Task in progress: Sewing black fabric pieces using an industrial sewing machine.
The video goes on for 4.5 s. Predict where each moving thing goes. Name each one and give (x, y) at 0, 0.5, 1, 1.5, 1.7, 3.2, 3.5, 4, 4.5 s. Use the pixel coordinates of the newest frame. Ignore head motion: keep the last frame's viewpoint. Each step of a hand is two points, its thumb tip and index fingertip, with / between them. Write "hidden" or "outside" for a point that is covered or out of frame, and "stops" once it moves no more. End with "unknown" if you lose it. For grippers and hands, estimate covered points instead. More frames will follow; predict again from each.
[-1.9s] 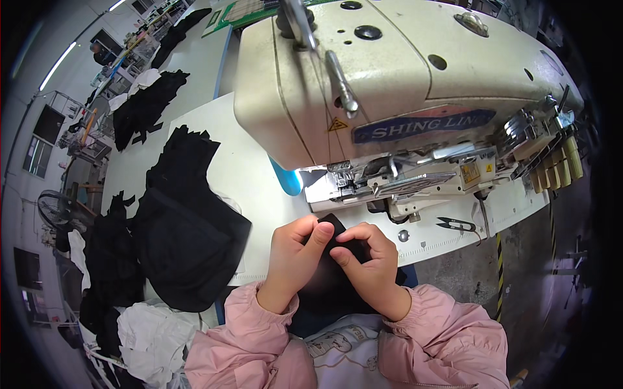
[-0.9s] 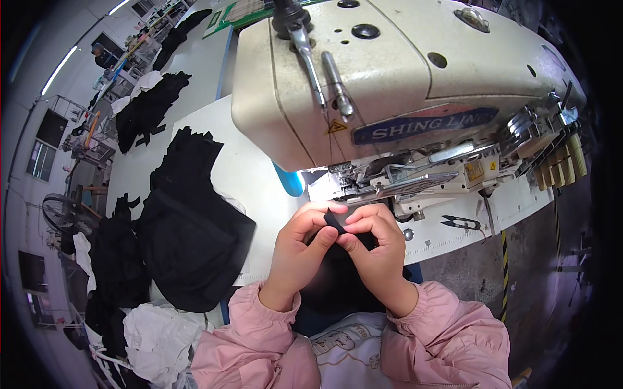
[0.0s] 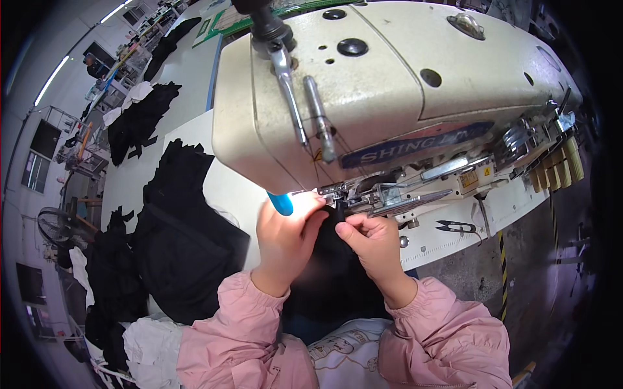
black fabric piece: (331, 272) (344, 283) (349, 289) (349, 286) stops
left hand: (325, 217)/(324, 203) (358, 255)/(342, 211) (368, 250)/(336, 212) (364, 258)/(339, 207) (365, 256)/(340, 204) (366, 253)/(338, 203) (366, 252)/(337, 210) (360, 255)/(341, 207) (363, 254)/(342, 204)
right hand: (337, 225)/(337, 225) (345, 216)/(340, 218) (346, 218)/(339, 219) (345, 217)/(337, 211) (346, 214)/(338, 214) (342, 215)/(339, 221) (342, 213)/(339, 223) (341, 221)/(339, 221) (346, 215)/(343, 224)

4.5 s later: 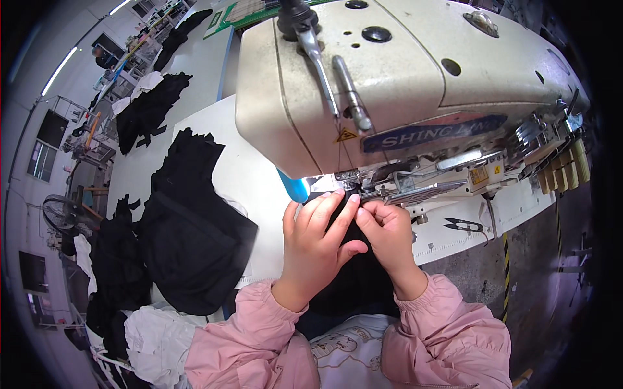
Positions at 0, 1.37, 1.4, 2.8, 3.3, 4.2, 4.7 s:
black fabric piece: (358, 276) (346, 264) (346, 265) (314, 277) (335, 262) (322, 268) (331, 263)
left hand: (371, 247)/(353, 197) (353, 246)/(314, 190) (347, 251)/(308, 200) (280, 261)/(286, 250) (349, 254)/(333, 225) (338, 192)/(343, 178) (347, 203)/(352, 193)
right hand: (356, 208)/(353, 217) (358, 212)/(355, 213) (359, 221)/(356, 221) (330, 215)/(313, 208) (351, 251)/(342, 238) (366, 192)/(360, 182) (365, 229)/(362, 222)

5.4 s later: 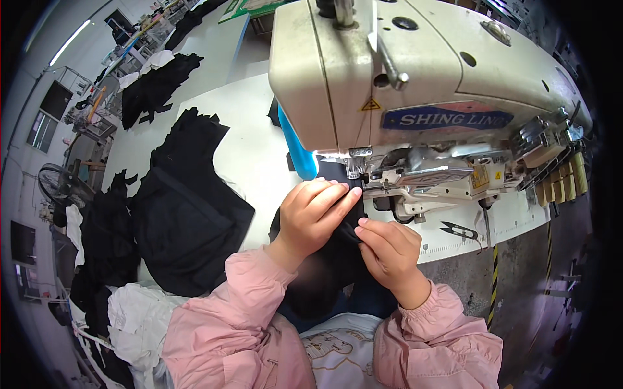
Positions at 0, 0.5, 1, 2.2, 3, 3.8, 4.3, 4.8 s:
black fabric piece: (336, 243) (336, 245) (331, 247) (260, 213) (281, 207) (279, 208) (332, 223) (327, 231)
left hand: (343, 208)/(358, 192) (337, 210)/(358, 193) (337, 206)/(355, 191) (165, 232)/(152, 201) (285, 233)/(287, 213) (327, 253)/(328, 222) (341, 191)/(349, 178) (350, 186)/(346, 177)
right hand: (361, 241)/(359, 229) (360, 233)/(357, 221) (359, 225)/(357, 213) (317, 247)/(320, 235) (335, 208)/(322, 202) (346, 244)/(343, 229) (368, 207)/(366, 201) (370, 190)/(366, 181)

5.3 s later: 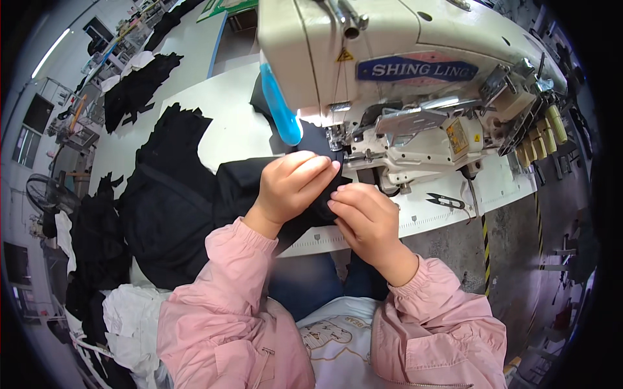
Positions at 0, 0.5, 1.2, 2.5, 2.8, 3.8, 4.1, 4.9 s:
black fabric piece: (311, 209) (263, 175) (259, 175) (287, 184) (284, 187) (320, 204) (311, 208) (263, 177)
left hand: (328, 173)/(335, 166) (330, 180)/(342, 170) (325, 179)/(341, 166) (278, 235)/(287, 216) (273, 234)/(284, 213) (320, 167)/(332, 153) (318, 157)/(331, 147) (323, 187)/(337, 172)
right hand: (341, 216)/(337, 203) (347, 216)/(343, 203) (349, 206)/(344, 192) (331, 193)/(326, 185) (326, 201)/(315, 194) (353, 179)/(349, 171) (357, 164)/(355, 153) (344, 218)/(340, 208)

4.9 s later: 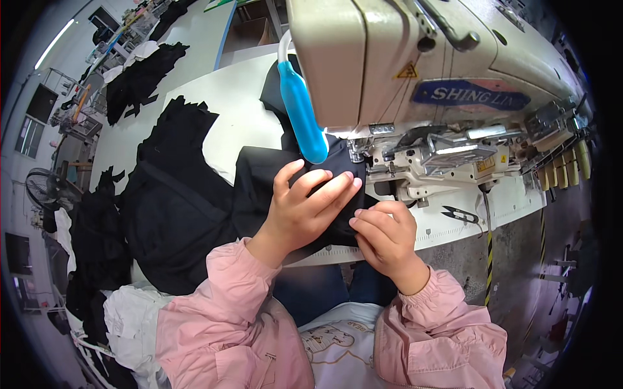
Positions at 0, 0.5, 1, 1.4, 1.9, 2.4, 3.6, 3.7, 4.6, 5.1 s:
black fabric piece: (273, 185) (270, 182) (265, 187) (290, 164) (307, 190) (299, 206) (340, 226) (340, 230) (322, 235) (326, 233)
left hand: (338, 197)/(353, 183) (339, 195)/(355, 178) (338, 194)/(353, 179) (337, 194)/(349, 180) (294, 221)/(303, 209) (296, 244)/(299, 226) (343, 192)/(360, 169) (339, 182)/(354, 165) (348, 187)/(359, 173) (342, 191)/(361, 179)
right hand: (358, 231)/(355, 222) (362, 222)/(359, 211) (364, 209)/(359, 197) (364, 200)/(360, 189) (361, 197)/(357, 189) (344, 216)/(336, 209) (369, 215)/(364, 205) (372, 196)/(366, 186) (360, 227)/(359, 218) (360, 226)/(358, 216)

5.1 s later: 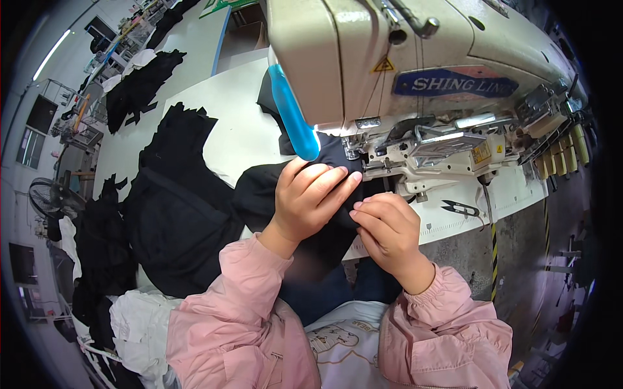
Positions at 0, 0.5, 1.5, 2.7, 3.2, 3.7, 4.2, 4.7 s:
black fabric piece: (326, 231) (327, 232) (325, 225) (281, 185) (280, 181) (277, 184) (287, 190) (270, 192)
left hand: (340, 189)/(358, 176) (340, 188)/(359, 171) (337, 182)/(354, 171) (297, 242)/(275, 199) (285, 217)/(295, 196) (282, 221)/(292, 202) (329, 239)/(334, 214) (338, 195)/(353, 174)
right hand: (360, 223)/(357, 213) (363, 220)/(359, 208) (364, 201)/(359, 189) (328, 214)/(328, 207) (354, 198)/(334, 188) (332, 204)/(330, 198) (350, 230)/(346, 216) (358, 218)/(354, 216)

